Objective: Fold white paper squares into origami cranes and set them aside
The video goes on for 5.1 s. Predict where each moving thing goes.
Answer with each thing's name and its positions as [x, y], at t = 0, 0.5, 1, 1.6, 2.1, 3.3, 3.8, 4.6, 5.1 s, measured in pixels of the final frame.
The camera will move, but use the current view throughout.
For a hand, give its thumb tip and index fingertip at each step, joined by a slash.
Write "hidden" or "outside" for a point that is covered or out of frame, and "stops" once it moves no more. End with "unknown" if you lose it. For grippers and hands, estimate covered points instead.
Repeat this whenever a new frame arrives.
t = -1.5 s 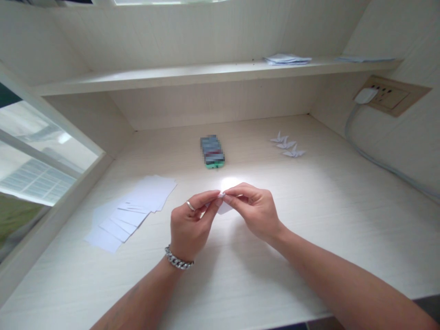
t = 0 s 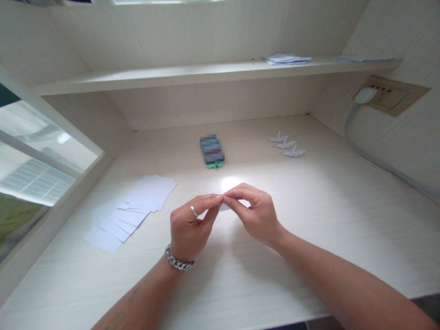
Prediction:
folded white paper square: [224, 205] [223, 204] [228, 197] [224, 198] [225, 198] [231, 194] [227, 200] [226, 204] [224, 204]
left hand: [218, 207]/[224, 199] [219, 204]/[217, 193] [231, 205]/[225, 199] [229, 200]/[224, 208] [229, 201]/[225, 208] [230, 204]/[230, 214] [228, 202]/[227, 214] [223, 197]/[220, 216] [218, 196]/[216, 207]
right hand: [225, 199]/[222, 200] [225, 200]/[222, 202] [231, 187]/[230, 192] [228, 189]/[228, 193] [225, 195]/[230, 201] [232, 190]/[237, 197] [227, 195]/[233, 202] [226, 199]/[233, 204] [224, 201]/[232, 206]

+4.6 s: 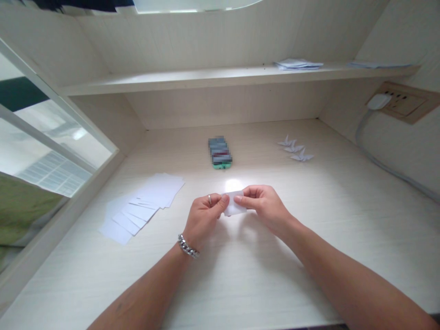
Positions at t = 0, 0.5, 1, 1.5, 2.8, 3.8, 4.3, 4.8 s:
folded white paper square: [234, 204] [232, 203] [238, 195] [235, 199] [232, 201] [234, 204] [235, 212] [232, 205]
left hand: [231, 196]/[228, 214] [227, 195]/[224, 206] [236, 202]/[231, 209] [237, 205]/[227, 215] [236, 203]/[227, 214] [237, 205]/[219, 218] [239, 211]/[234, 218] [235, 205]/[232, 211]
right hand: [234, 199]/[241, 204] [233, 200]/[240, 206] [239, 192]/[244, 198] [235, 196]/[243, 203] [232, 197]/[238, 205] [235, 197]/[240, 204] [233, 201]/[236, 207] [232, 197]/[232, 201]

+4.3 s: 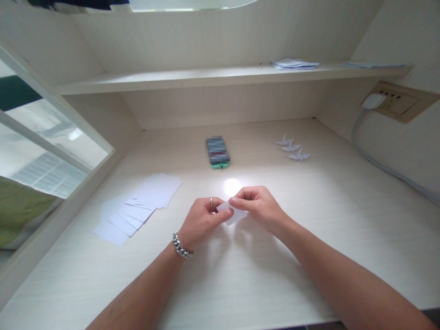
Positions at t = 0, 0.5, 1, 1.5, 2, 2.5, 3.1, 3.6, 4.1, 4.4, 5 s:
folded white paper square: [232, 212] [229, 204] [224, 193] [224, 193] [225, 196] [223, 199] [219, 195] [221, 192] [225, 197] [225, 204] [231, 207]
left hand: [236, 211]/[231, 218] [232, 204]/[229, 211] [227, 196]/[224, 201] [226, 195]/[224, 201] [229, 196]/[225, 205] [227, 195]/[224, 199] [221, 191]/[219, 194] [222, 191]/[221, 193] [225, 195]/[222, 195] [227, 198]/[226, 199] [228, 198]/[225, 199]
right hand: [229, 201]/[233, 207] [229, 197]/[228, 201] [225, 201]/[229, 202] [226, 197]/[230, 198] [227, 193]/[230, 198] [226, 194]/[230, 199] [232, 190]/[232, 196] [231, 192]/[231, 198] [232, 193]/[233, 197] [230, 198]/[231, 203] [232, 194]/[234, 199]

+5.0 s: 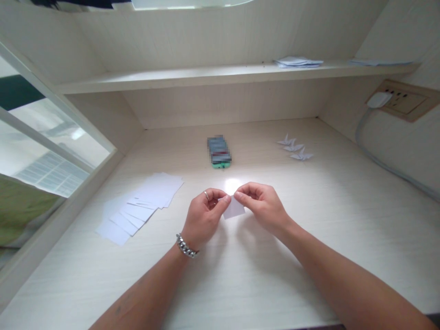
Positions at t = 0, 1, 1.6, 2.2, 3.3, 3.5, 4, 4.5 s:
folded white paper square: [233, 207] [231, 203] [232, 210] [218, 196] [232, 207] [236, 211] [231, 198] [228, 197]
left hand: [231, 198]/[227, 199] [228, 194]/[224, 197] [230, 197]/[227, 200] [215, 187]/[210, 188] [229, 200]/[228, 203] [231, 202]/[231, 205] [235, 200]/[231, 202] [230, 199]/[228, 200]

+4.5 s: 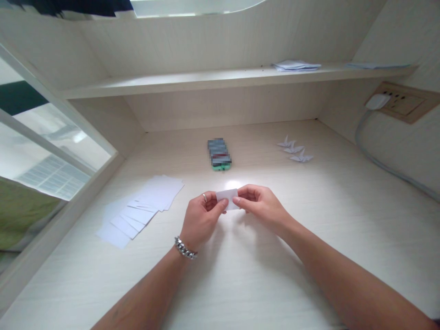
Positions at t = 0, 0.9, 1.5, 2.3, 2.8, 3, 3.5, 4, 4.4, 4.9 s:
folded white paper square: [228, 199] [230, 194] [232, 206] [233, 204] [232, 209] [235, 203] [228, 203] stops
left hand: [230, 201]/[228, 202] [218, 191]/[216, 187] [231, 201]/[228, 199] [225, 199]/[225, 196] [227, 199]/[223, 202] [216, 191]/[216, 196] [227, 203]/[223, 202] [230, 207]/[230, 206] [229, 206]/[228, 202] [223, 206]/[225, 201]

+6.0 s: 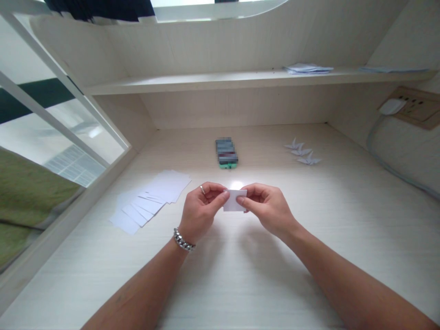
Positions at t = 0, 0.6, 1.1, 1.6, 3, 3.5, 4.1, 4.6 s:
left hand: [231, 195]/[226, 193] [229, 198]/[228, 195] [233, 201]/[232, 195] [230, 194]/[229, 192] [228, 197]/[229, 199] [229, 192]/[225, 188] [219, 183]/[220, 179] [229, 194]/[224, 189]

